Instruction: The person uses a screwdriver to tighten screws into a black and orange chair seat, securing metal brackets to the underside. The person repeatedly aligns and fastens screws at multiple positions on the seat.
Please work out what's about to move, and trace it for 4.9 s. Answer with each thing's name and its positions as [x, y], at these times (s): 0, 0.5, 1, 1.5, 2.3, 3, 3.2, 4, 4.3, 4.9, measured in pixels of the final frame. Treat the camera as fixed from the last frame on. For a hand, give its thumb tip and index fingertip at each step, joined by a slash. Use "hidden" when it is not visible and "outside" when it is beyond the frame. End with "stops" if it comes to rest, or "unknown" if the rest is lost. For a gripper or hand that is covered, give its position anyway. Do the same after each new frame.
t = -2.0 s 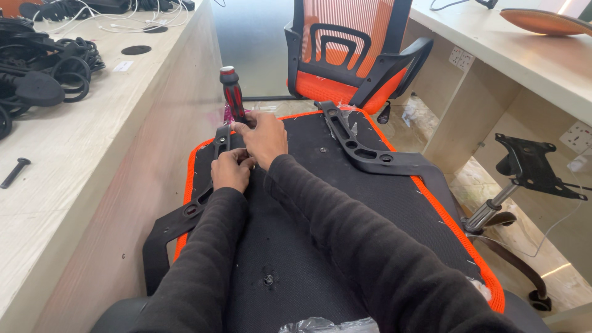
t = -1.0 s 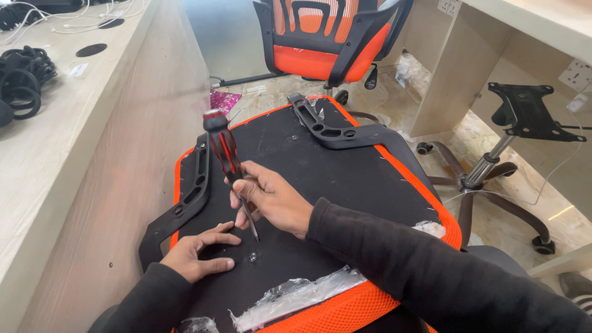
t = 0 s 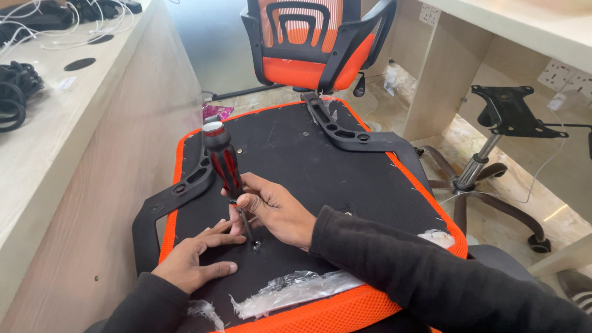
red and black screwdriver: [232, 181] [237, 183] [238, 184] [239, 188] [231, 193] [223, 191] [227, 187] [224, 188] [224, 187] [228, 185]
left hand: [235, 272]/[245, 240] [239, 264]/[247, 234] [243, 257]/[252, 234] [257, 240]/[262, 231] [259, 240]/[258, 233] [264, 241]/[252, 240] [265, 242]/[255, 240] stops
right hand: [241, 195]/[227, 195] [245, 196]/[232, 196] [244, 199]/[232, 194] [239, 206]/[234, 207] [241, 181]/[232, 214] [235, 205]/[228, 199] [233, 199]/[222, 200] [232, 205]/[224, 191] [232, 205]/[227, 191] [234, 200]/[229, 194]

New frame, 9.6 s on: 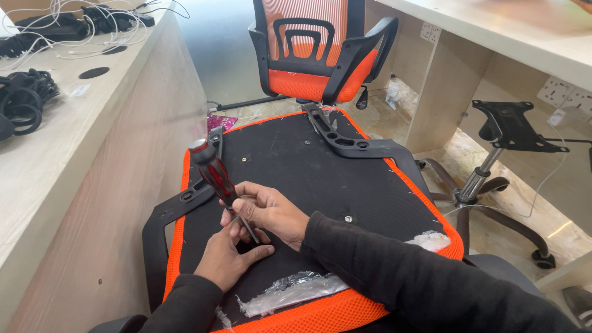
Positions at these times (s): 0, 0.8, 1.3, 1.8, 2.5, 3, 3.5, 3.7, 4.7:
red and black screwdriver: [226, 191] [229, 190] [222, 194] [237, 186] [231, 190] [240, 185] [229, 195] stops
left hand: [271, 251]/[259, 244] [269, 248]/[258, 243] [269, 248]/[259, 244] [262, 240]/[267, 236] [267, 242]/[254, 245] [267, 242]/[265, 242] [270, 247]/[255, 248] [267, 243]/[263, 240] [262, 240]/[267, 237]

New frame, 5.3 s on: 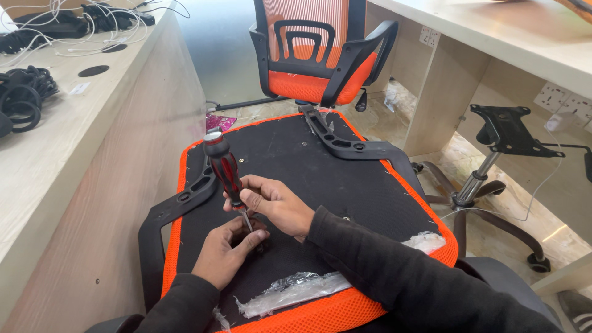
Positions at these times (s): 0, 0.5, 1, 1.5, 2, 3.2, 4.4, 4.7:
right hand: [240, 197]/[229, 195] [240, 204]/[232, 190] [242, 199]/[234, 186] [238, 210]/[229, 198] stops

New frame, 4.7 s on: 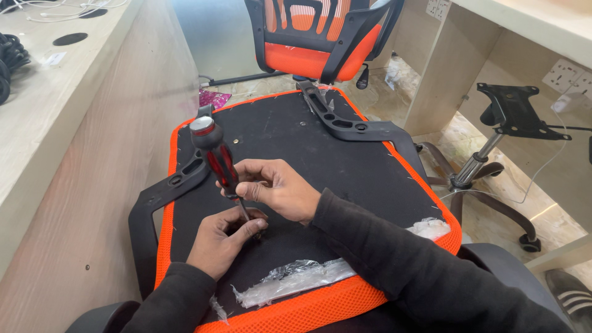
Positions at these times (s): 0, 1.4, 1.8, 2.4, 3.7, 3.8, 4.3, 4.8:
red and black screwdriver: [228, 178] [223, 182] [224, 175] [228, 168] [232, 166] [231, 165] [225, 169] [225, 170]
left hand: [259, 224]/[263, 223] [256, 225]/[250, 221] [252, 218]/[258, 209] [250, 214]/[258, 215] [253, 215]/[259, 211] [252, 216]/[259, 212] [252, 217]/[259, 214] [256, 220]/[260, 222]
right hand: [236, 191]/[223, 179] [231, 205]/[224, 188] [234, 186]/[218, 182] [235, 185]/[225, 177] [235, 187]/[226, 162] [238, 183]/[227, 159] [236, 190]/[225, 167] [233, 195]/[229, 171]

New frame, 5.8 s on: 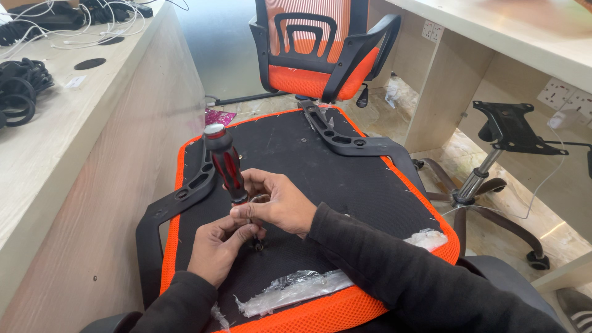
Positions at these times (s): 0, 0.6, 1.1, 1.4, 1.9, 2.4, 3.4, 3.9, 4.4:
red and black screwdriver: [234, 183] [221, 189] [231, 183] [221, 187] [214, 192] [223, 188] [226, 185] stops
left hand: [252, 229]/[259, 225] [253, 232]/[252, 222] [260, 236]/[260, 229] [260, 236]/[259, 230] [260, 235]/[256, 229] [261, 237]/[259, 233] stops
right hand: [234, 211]/[230, 188] [235, 223]/[239, 212] [239, 218]/[234, 215] [236, 222]/[238, 215] [239, 222]/[234, 219] [238, 223]/[237, 216] [236, 215]/[234, 215] [238, 213]/[231, 211] [241, 213]/[231, 206]

